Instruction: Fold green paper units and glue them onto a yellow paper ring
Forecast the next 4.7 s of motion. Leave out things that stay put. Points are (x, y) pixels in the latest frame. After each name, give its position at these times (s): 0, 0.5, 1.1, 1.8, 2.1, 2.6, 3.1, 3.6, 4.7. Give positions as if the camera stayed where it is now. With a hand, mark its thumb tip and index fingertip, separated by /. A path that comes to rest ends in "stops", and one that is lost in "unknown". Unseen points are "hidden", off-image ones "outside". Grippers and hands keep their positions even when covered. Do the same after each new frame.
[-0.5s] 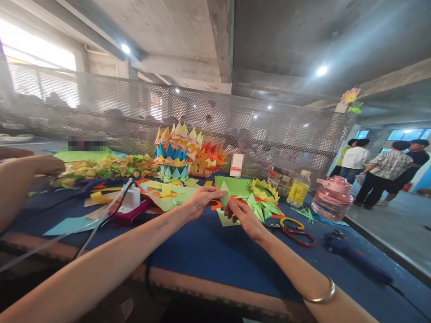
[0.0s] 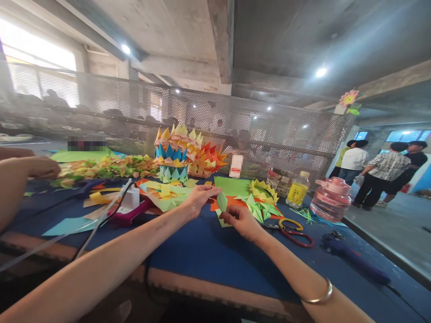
folded light green paper unit: (222, 202) (221, 201) (219, 203) (260, 195) (260, 196) (257, 203) hidden hidden hidden
light green paper square: (225, 221) (225, 221) (225, 221) (225, 221) (225, 221) (232, 219) (230, 218) (232, 219) (231, 200)
right hand: (218, 214)/(218, 214) (218, 214)/(218, 214) (218, 214)/(219, 213) (266, 197)/(267, 192) (267, 199)/(270, 195) (258, 202)/(260, 197) (229, 213)/(229, 205) (227, 210)/(228, 205) (236, 198)/(236, 197)

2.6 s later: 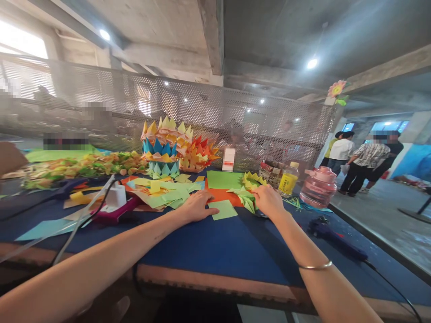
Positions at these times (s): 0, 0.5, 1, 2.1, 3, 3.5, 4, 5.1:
light green paper square: (223, 210) (221, 209) (223, 210) (221, 191) (217, 193) stops
right hand: (250, 193)/(251, 188) (222, 205)/(221, 197) (219, 202)/(220, 198) (228, 190)/(228, 189) (225, 192)/(226, 190) (225, 192)/(229, 196) (223, 192)/(228, 200) (218, 200)/(222, 191)

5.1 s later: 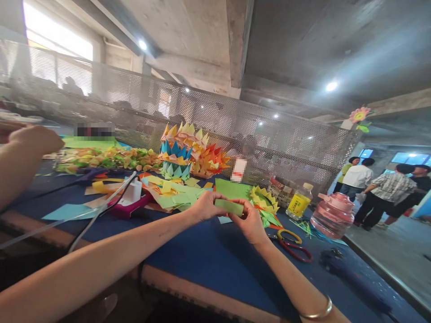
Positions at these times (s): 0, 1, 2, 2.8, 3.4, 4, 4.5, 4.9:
left hand: (230, 208)/(230, 205) (226, 200)/(226, 196) (225, 206)/(225, 203) (219, 192)/(220, 188) (229, 214)/(229, 212) (228, 212)/(229, 210) (221, 210)/(223, 206) (221, 208)/(222, 204)
right hand: (227, 212)/(232, 203) (230, 208)/(230, 204) (229, 210)/(228, 207) (235, 210)/(234, 208) (226, 213)/(226, 215) (226, 214)/(226, 213) (230, 213)/(229, 212) (229, 213)/(229, 211)

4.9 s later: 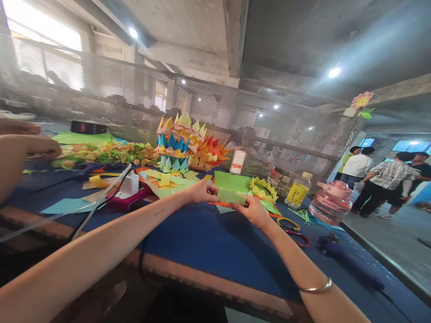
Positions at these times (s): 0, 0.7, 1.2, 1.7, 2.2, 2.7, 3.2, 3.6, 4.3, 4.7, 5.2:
light green paper square: (231, 197) (233, 199) (229, 204) (227, 204) (224, 209) (226, 220) (224, 218) (223, 219) (224, 218) (224, 220) (227, 220)
left hand: (221, 198)/(222, 195) (220, 191)/(220, 189) (221, 196)/(222, 193) (224, 202)/(226, 198) (218, 204)/(224, 205) (218, 230)/(220, 235) (217, 230)/(225, 232) (217, 232)/(225, 235) (220, 234)/(227, 232) stops
right hand: (228, 203)/(228, 201) (231, 205)/(231, 203) (228, 208)/(228, 208) (226, 209)/(225, 192) (231, 214)/(226, 219) (232, 227)/(229, 234) (228, 229)/(234, 233) (226, 230)/(234, 235) (227, 230)/(234, 234) (230, 232)/(233, 229) (229, 236)/(230, 226)

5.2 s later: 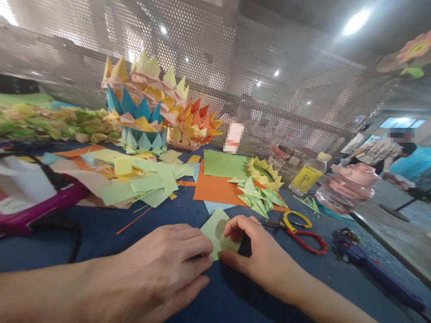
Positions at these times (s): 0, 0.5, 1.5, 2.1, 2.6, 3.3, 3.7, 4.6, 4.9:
light green paper square: (220, 233) (220, 237) (217, 247) (211, 241) stops
left hand: (208, 272)/(219, 265) (190, 252)/(220, 255) (212, 251)/(210, 265) (199, 270)/(209, 280) (207, 279)/(210, 282) (203, 292)/(220, 283) (204, 289)/(214, 283) (188, 301)/(213, 286) (180, 294)/(208, 288)
right hand: (224, 255)/(226, 238) (243, 254)/(229, 244) (244, 266)/(212, 291) (239, 265)/(214, 290) (218, 252)/(221, 254) (219, 247)/(223, 256) (218, 247)/(222, 255) (220, 252)/(224, 243) (231, 240)/(227, 238)

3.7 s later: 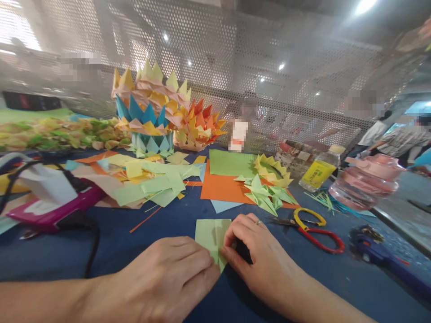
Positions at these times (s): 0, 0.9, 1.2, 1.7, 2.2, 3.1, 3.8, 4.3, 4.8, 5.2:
light green paper square: (213, 240) (216, 240) (216, 240) (215, 238) (213, 239) (214, 241) (216, 243) (209, 230) (205, 231) (195, 243)
left hand: (211, 285)/(222, 280) (198, 297)/(222, 283) (189, 290)/(216, 285) (213, 283)/(220, 280) unknown
right hand: (225, 245)/(230, 253) (228, 249)/(231, 241) (238, 238)/(235, 236) (241, 253)/(208, 257) (237, 251)/(211, 256) (242, 252)/(211, 243) (240, 230)/(229, 223) (230, 235)/(234, 239) (234, 220)/(230, 220) (228, 215)/(224, 215)

